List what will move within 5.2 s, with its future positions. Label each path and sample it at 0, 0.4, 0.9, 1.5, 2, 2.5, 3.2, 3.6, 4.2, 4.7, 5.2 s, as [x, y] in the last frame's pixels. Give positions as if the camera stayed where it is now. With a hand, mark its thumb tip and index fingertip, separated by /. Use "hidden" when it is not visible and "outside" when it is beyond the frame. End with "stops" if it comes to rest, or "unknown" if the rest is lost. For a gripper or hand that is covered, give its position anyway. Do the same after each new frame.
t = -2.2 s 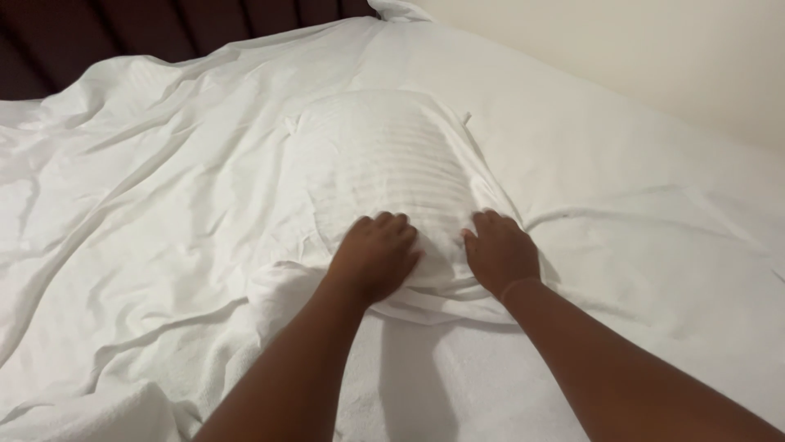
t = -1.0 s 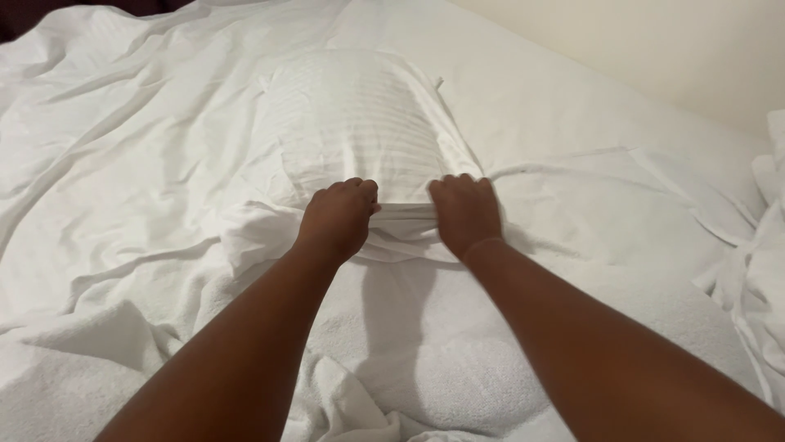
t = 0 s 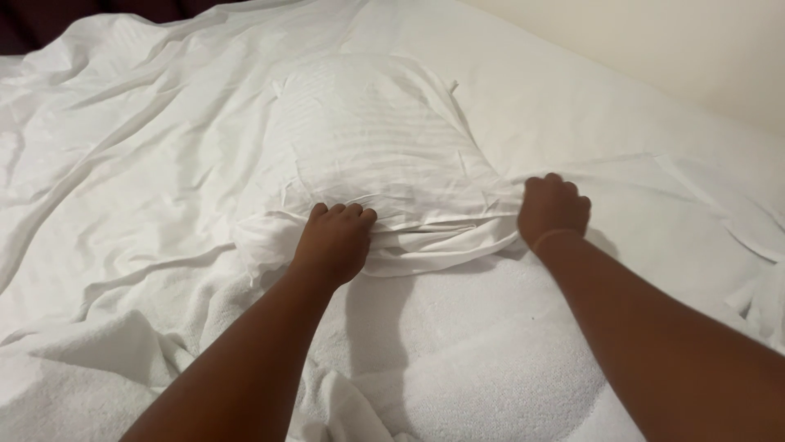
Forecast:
pillow in white striped pillowcase: [374, 166] [373, 160] [366, 165] [361, 167] [351, 165] [354, 172] [354, 180] [354, 178] [359, 175] [345, 173] [347, 178]
left hand: [357, 236]/[363, 227] [366, 228]/[380, 180] [340, 232]/[354, 199] [348, 273]/[338, 249] [270, 259]/[245, 243] [240, 256]/[237, 254] [256, 270]/[246, 236] [251, 273]/[238, 239] [260, 247]/[247, 219] [209, 236]/[205, 228] [227, 263]/[211, 231]
right hand: [528, 200]/[530, 195] [414, 228]/[398, 180] [456, 224]/[470, 204] [391, 236]/[392, 229] [328, 250]/[320, 243] [268, 284]/[270, 271] [284, 249]/[284, 270] [280, 243]/[300, 254] [292, 243]/[275, 208] [311, 305]/[299, 293] [288, 333]/[288, 322]

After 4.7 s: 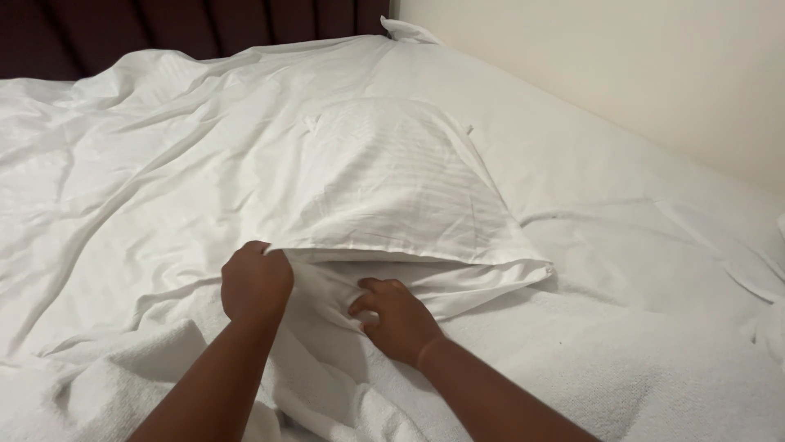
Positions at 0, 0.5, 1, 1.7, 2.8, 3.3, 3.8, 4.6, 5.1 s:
left hand: [274, 257]/[267, 250] [288, 283]/[270, 253] [367, 287]/[376, 270] [352, 287]/[308, 272] [266, 287]/[292, 267] [275, 287]/[278, 262] [258, 294]/[266, 272] [286, 271]/[292, 293] [316, 256]/[299, 268]
right hand: [364, 326]/[352, 314] [345, 351]/[343, 341] [354, 306]/[355, 291] [470, 266]/[488, 270] [296, 320]/[296, 316] [299, 335]/[303, 312] [296, 323]/[306, 296] [319, 302]/[321, 302] [344, 283]/[337, 276]

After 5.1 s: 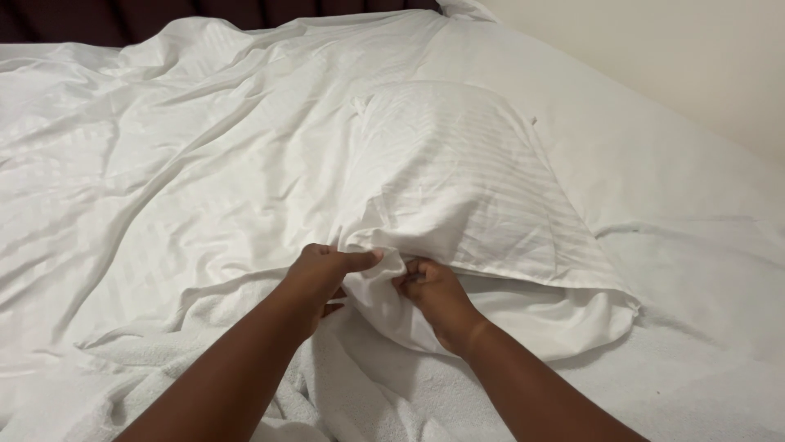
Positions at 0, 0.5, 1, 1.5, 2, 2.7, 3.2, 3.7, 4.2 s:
pillow in white striped pillowcase: [466, 211] [465, 213] [463, 211] [455, 191] [456, 186] [471, 193] [485, 187] [496, 189] [494, 200]
left hand: [377, 256]/[354, 266] [364, 267]/[348, 277] [334, 265]/[340, 223] [346, 250]/[355, 241] [345, 223]/[331, 239] [418, 223]/[425, 217] [533, 234]/[533, 215] [494, 212]/[489, 216] [596, 231]/[596, 224]
right hand: [401, 286]/[392, 278] [351, 326]/[364, 289] [370, 305]/[370, 293] [455, 223]/[448, 216] [453, 242]/[457, 245] [536, 217]/[535, 212] [541, 228]/[559, 227] [616, 216]/[629, 211] [627, 228]/[616, 225]

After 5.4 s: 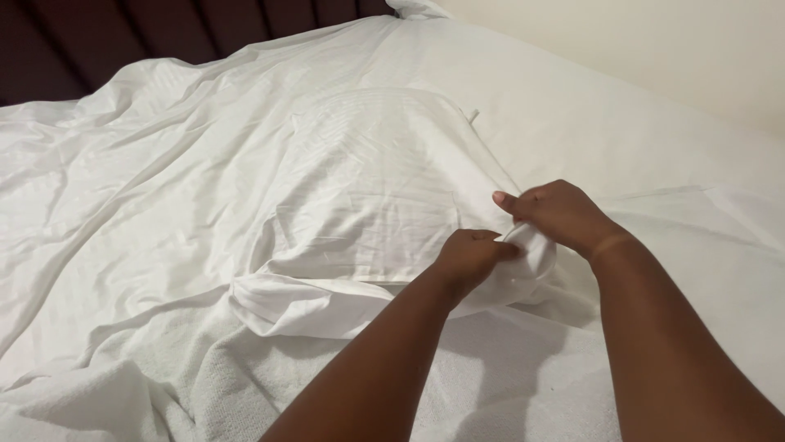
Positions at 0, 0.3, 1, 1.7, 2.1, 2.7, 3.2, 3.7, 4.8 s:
pillow in white striped pillowcase: [386, 209] [387, 209] [389, 215] [390, 218] [388, 216] [401, 218] [403, 219] stops
left hand: [516, 256]/[512, 248] [513, 267]/[516, 232] [539, 283]/[542, 279] [549, 290]/[543, 285] [496, 332]/[495, 303] [278, 239]/[275, 248] [281, 252]/[259, 254] [361, 196]/[363, 161] [357, 149]/[340, 134]
right hand: [496, 201]/[516, 227] [503, 188]/[534, 239] [509, 184]/[540, 233] [498, 199]/[529, 240] [506, 196]/[542, 241] [519, 234]/[530, 240] [513, 231]/[517, 237] [408, 181]/[413, 162] [387, 137]/[398, 122]

